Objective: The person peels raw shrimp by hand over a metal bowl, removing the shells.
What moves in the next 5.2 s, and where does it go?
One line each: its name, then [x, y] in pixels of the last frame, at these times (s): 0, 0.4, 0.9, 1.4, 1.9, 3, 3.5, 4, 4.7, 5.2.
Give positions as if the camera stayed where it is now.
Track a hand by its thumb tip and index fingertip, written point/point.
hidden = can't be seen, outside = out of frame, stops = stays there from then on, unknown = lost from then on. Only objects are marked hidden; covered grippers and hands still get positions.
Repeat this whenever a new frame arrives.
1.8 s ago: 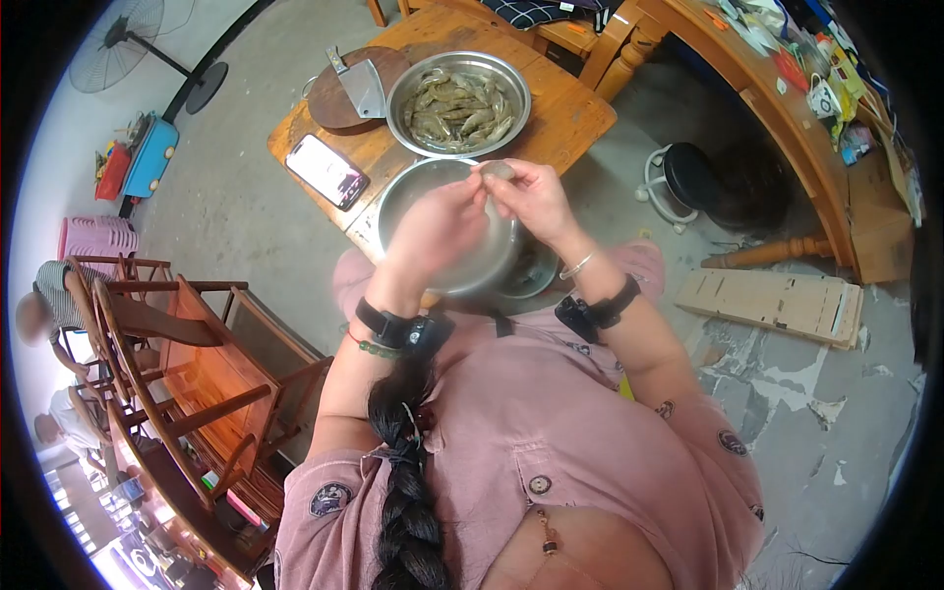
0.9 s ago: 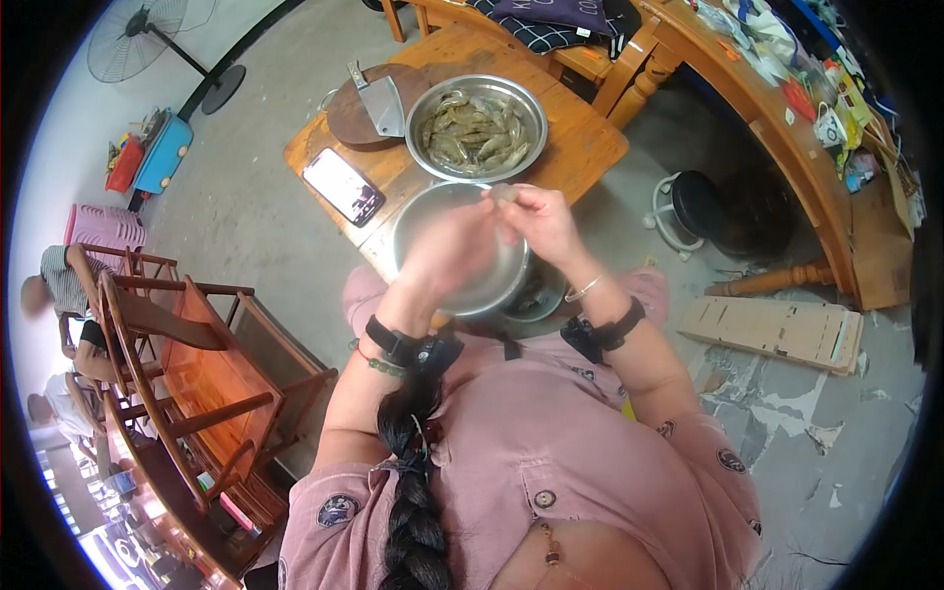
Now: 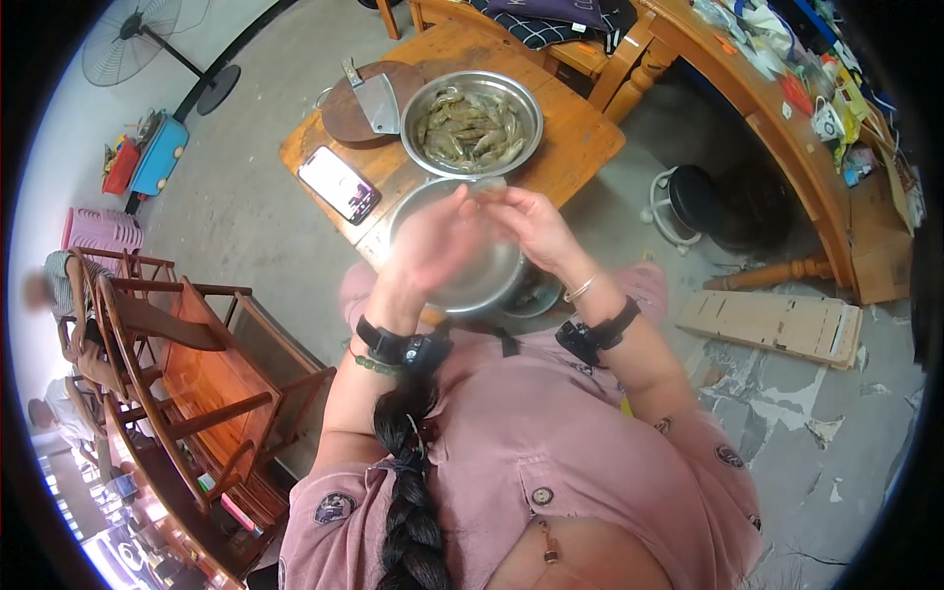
raw grey shrimp: [490, 186] [496, 188] [501, 193] [498, 189] [497, 202] [486, 218] [492, 221] [498, 220] [498, 219] [503, 225]
left hand: [456, 181]/[464, 205] [472, 192]/[478, 219] [478, 195]/[483, 223] [477, 184]/[480, 213] [481, 208]/[481, 233] [472, 206]/[475, 228] [482, 208]/[486, 229] [484, 205]/[490, 224] [483, 205]/[485, 219] [490, 211]/[492, 226]
right hand: [490, 200]/[474, 195] [492, 196]/[483, 200] [497, 200]/[490, 200] [496, 196]/[478, 190] [502, 181]/[485, 179] [497, 226]/[484, 209] [502, 222]/[491, 208] [508, 204]/[495, 205] [511, 204]/[500, 206] [510, 211]/[504, 213]

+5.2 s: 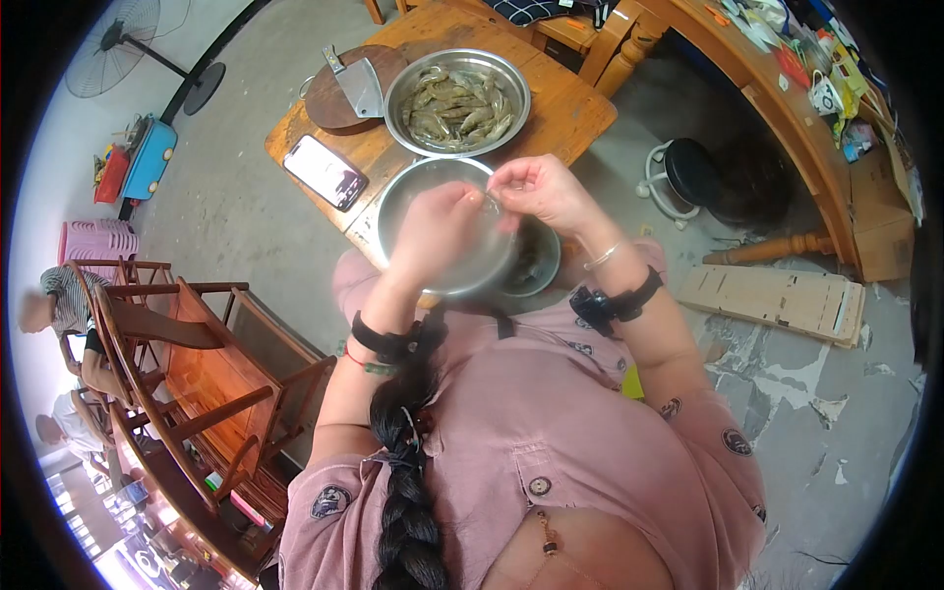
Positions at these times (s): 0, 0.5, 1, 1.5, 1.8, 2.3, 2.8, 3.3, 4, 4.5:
raw grey shrimp: [490, 204] [484, 184] [494, 178] [497, 186] [495, 187] [482, 209] [463, 188] [468, 171] [473, 167] [479, 175]
left hand: [475, 190]/[478, 204] [466, 177]/[479, 191] [475, 181]/[486, 199] [481, 182]/[492, 202] [479, 180]/[491, 202] [474, 203]/[472, 223] [457, 185]/[459, 201] [458, 182]/[456, 172] [467, 212]/[470, 170] [471, 213]/[479, 181]
right hand: [496, 189]/[490, 191] [485, 184]/[472, 164] [492, 179]/[480, 171] [490, 182]/[484, 176] [491, 180]/[485, 173] [500, 203]/[482, 196] [494, 191]/[479, 183] [484, 167]/[477, 178] [485, 172]/[479, 191] [486, 177]/[480, 197]

